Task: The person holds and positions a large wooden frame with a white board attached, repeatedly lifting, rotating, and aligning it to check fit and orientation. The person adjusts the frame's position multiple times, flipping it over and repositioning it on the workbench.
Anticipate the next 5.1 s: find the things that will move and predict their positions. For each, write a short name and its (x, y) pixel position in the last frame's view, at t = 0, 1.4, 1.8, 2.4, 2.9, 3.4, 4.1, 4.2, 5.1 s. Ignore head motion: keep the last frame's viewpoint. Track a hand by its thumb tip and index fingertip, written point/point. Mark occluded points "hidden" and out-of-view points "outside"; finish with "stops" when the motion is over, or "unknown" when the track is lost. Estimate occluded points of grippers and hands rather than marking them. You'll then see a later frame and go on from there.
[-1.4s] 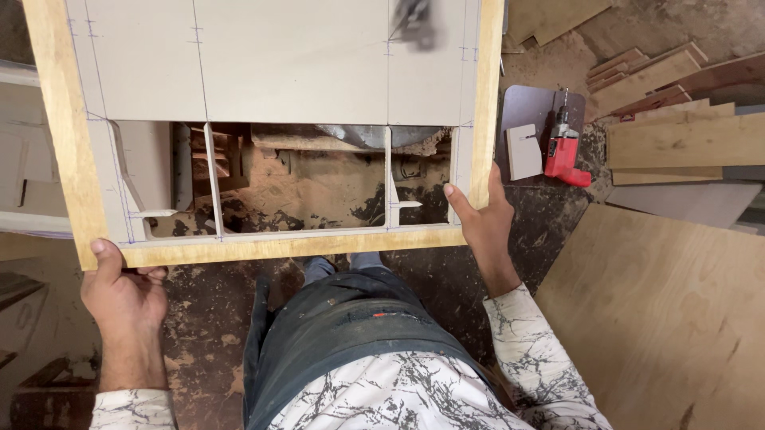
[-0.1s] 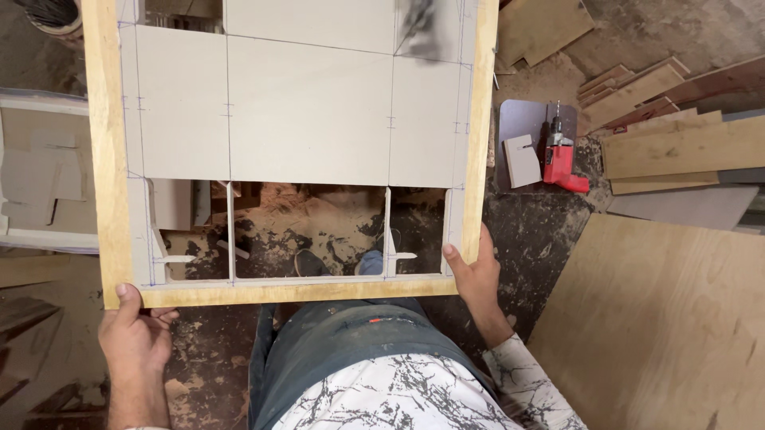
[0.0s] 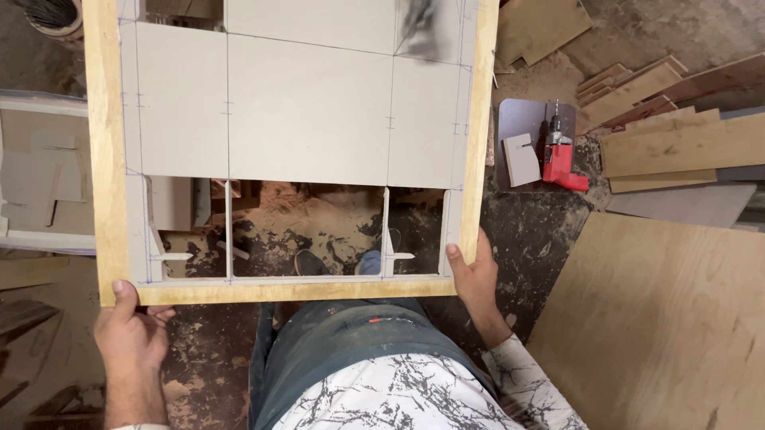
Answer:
left hand: (116, 278)/(139, 275) (158, 222)/(122, 197) (100, 188)/(56, 148) (249, 198)/(214, 193) (262, 158)/(256, 163) (262, 147)/(254, 152) (267, 127)/(230, 112) (278, 152)/(257, 148) (286, 189)/(290, 193)
right hand: (451, 244)/(468, 222) (423, 210)/(421, 209) (561, 117)/(558, 117) (522, 202)/(508, 199) (532, 157)/(524, 160) (537, 154)/(529, 153) (425, 287)/(415, 283) (451, 261)/(439, 255) (519, 215)/(508, 218)

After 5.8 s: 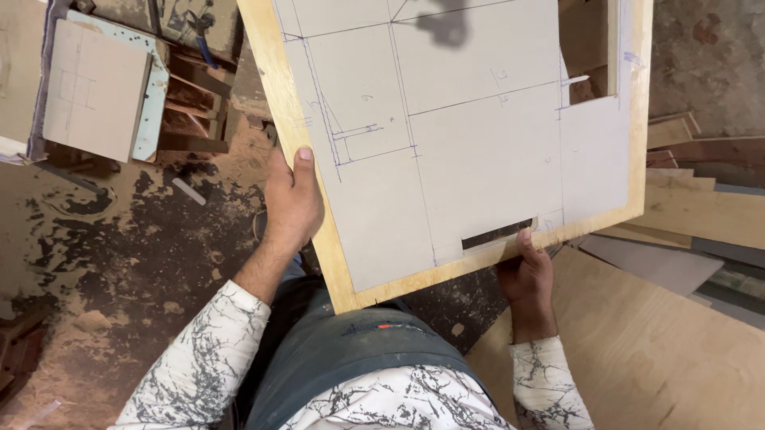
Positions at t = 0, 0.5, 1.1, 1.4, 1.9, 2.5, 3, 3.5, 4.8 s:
left hand: (305, 151)/(305, 157) (303, 151)/(303, 156) (303, 155)/(304, 158) (303, 153)/(305, 159) (289, 144)/(289, 148) (272, 126)/(271, 131) (269, 86)/(260, 104) (272, 76)/(264, 93) (276, 74)/(267, 91)
right hand: (528, 230)/(515, 222) (531, 221)/(522, 218) (536, 216)/(524, 206) (537, 212)/(527, 209) (521, 229)/(508, 225) (481, 274)/(474, 274) (449, 283)/(437, 287) (444, 283)/(434, 282) (448, 276)/(438, 277)

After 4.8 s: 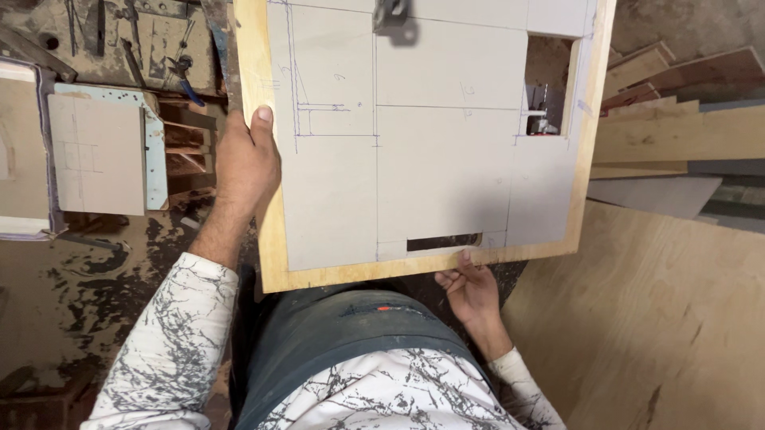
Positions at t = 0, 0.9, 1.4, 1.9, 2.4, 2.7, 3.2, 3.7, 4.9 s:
left hand: (262, 110)/(258, 127) (259, 107)/(254, 119) (260, 100)/(255, 115) (259, 94)/(254, 108) (260, 94)/(254, 108) (257, 91)/(252, 104) (259, 83)/(250, 97) (258, 81)/(251, 95) (254, 68)/(248, 86)
right hand: (467, 252)/(458, 255) (468, 251)/(457, 251) (466, 249)/(456, 251) (463, 246)/(452, 249) (467, 240)/(457, 245) (466, 237)/(458, 241) (465, 236)/(457, 240) (466, 234)/(456, 238) (467, 226)/(453, 230)

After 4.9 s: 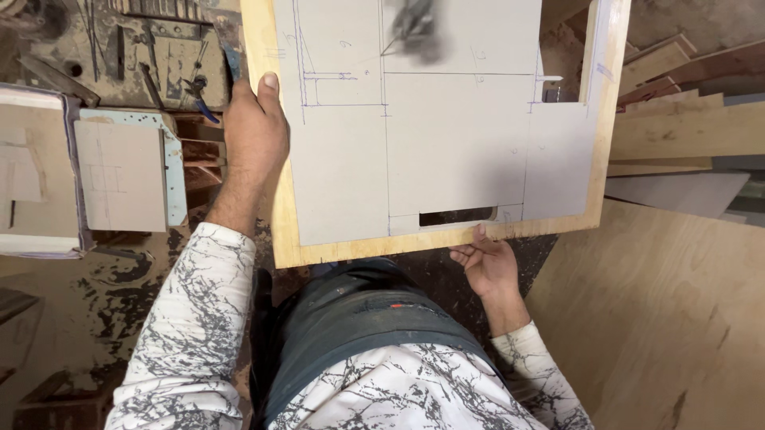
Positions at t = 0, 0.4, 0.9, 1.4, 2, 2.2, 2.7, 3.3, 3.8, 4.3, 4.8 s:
left hand: (267, 78)/(262, 96) (268, 73)/(263, 92) (266, 69)/(262, 83) (267, 64)/(260, 79) (265, 57)/(263, 77) (265, 57)/(264, 75) (271, 52)/(268, 74) (272, 47)/(273, 67) (273, 47)/(274, 65) (272, 53)/(276, 68) (276, 61)/(275, 70)
right hand: (482, 225)/(468, 230) (482, 223)/(469, 227) (482, 222)/(468, 224) (481, 219)/(467, 221) (483, 213)/(469, 217) (484, 209)/(469, 214) (488, 207)/(472, 210) (493, 201)/(474, 206) (455, 229)/(501, 216) (418, 218)/(468, 187) (429, 207)/(477, 172)

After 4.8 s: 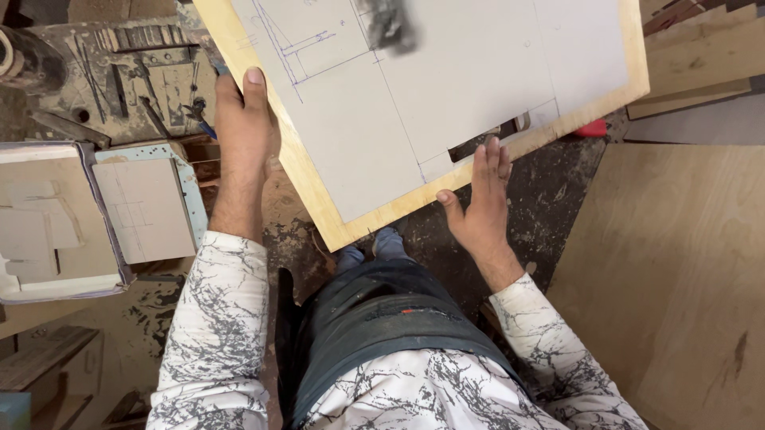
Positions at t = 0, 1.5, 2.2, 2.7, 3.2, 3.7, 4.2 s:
left hand: (251, 72)/(255, 79) (370, 154)/(351, 137) (227, 165)/(202, 164) (236, 164)/(214, 162) stops
right hand: (437, 193)/(484, 146) (472, 66)/(502, 31) (477, 87)/(506, 57) (481, 82)/(510, 52) (484, 82)/(514, 53) stops

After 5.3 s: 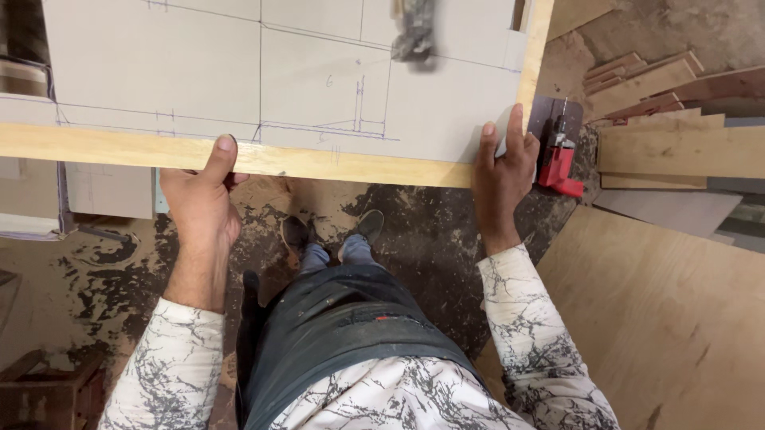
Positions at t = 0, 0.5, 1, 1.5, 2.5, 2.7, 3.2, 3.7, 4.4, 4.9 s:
left hand: (222, 136)/(203, 129) (222, 134)/(202, 125) (224, 144)/(205, 136) (229, 139)/(209, 130) (230, 131)/(214, 123) (228, 128)/(211, 120) (230, 120)/(209, 113) (230, 115)/(213, 111) (229, 112)/(202, 104) (230, 107)/(194, 101)
right hand: (484, 127)/(516, 106) (486, 126)/(517, 105) (488, 121)/(518, 101) (490, 115)/(520, 95) (490, 100)/(520, 77) (491, 100)/(522, 79) (497, 95)/(528, 73) (498, 92)/(528, 72) (500, 88)/(528, 68) (504, 84)/(532, 64)

